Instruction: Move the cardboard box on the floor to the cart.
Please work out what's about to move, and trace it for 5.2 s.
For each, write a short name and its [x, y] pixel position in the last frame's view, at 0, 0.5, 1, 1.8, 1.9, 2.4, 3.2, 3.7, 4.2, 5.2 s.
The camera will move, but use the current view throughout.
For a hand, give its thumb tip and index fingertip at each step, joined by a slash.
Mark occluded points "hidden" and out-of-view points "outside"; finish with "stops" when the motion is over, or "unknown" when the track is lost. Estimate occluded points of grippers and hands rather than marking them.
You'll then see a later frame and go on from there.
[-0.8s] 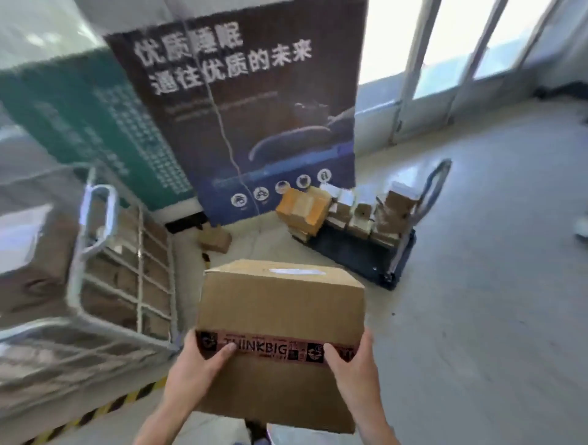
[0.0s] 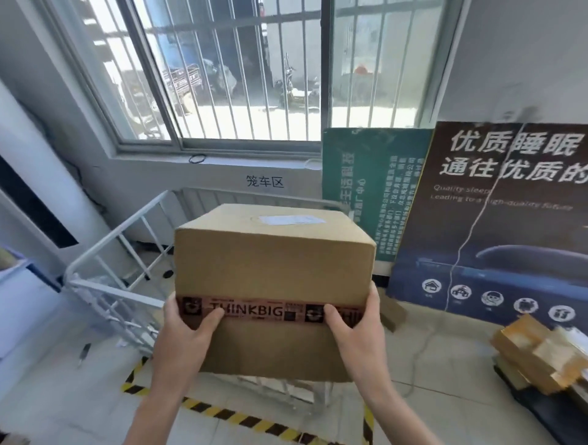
cardboard box with THINKBIG tape and round logo: [274, 294] [281, 208] [282, 225] [250, 203] [250, 203] [236, 179] [173, 257] [208, 290] [217, 282] [213, 277]
SF Express cardboard box: [290, 294] [290, 294] [290, 294] [290, 294] [290, 294] [290, 294] [290, 294] [290, 294] [290, 294] [297, 270]
left hand: [218, 305]/[191, 291] [246, 233]/[229, 223] [222, 264]/[220, 246] [200, 211]/[205, 200] [212, 197]/[220, 193] [202, 173]/[202, 170] [154, 252]/[152, 250] [192, 282]/[190, 280] [201, 275]/[198, 274] [255, 240]/[254, 233]
right hand: [327, 304]/[365, 272] [307, 230]/[334, 212] [296, 269]/[323, 251] [246, 225]/[249, 208] [279, 203]/[289, 192] [257, 173]/[286, 166] [184, 260]/[207, 254] [209, 295]/[221, 285] [211, 290]/[227, 279] [294, 245]/[314, 241]

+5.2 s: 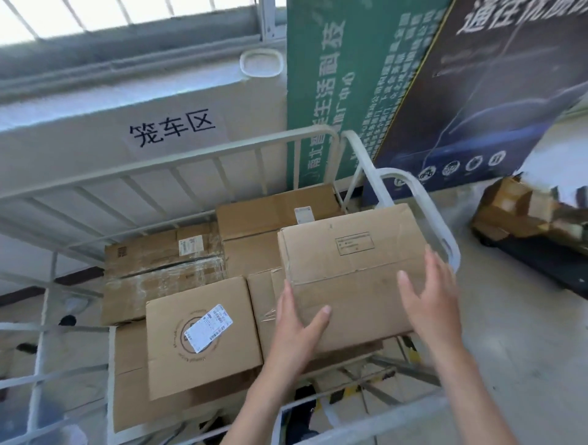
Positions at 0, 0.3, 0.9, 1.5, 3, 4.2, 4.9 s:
SF Express cardboard box: [354, 275] [344, 274] [309, 296] [202, 310] [173, 261] [174, 255] [174, 255]
cardboard shoe box marked 350: [349, 354] [349, 354] [349, 354] [349, 354] [349, 354] [315, 282] [263, 207]
left hand: [330, 306]/[286, 274] [314, 308]/[285, 279] [210, 345]/[225, 331] [91, 323]/[132, 320] [138, 271]/[141, 271] [294, 312]/[267, 300] [235, 219]/[221, 210]
right hand: [402, 272]/[428, 247] [392, 277]/[422, 254] [399, 298]/[370, 305] [272, 292]/[252, 307] [206, 257]/[216, 250] [377, 288]/[395, 275] [318, 214]/[331, 203]

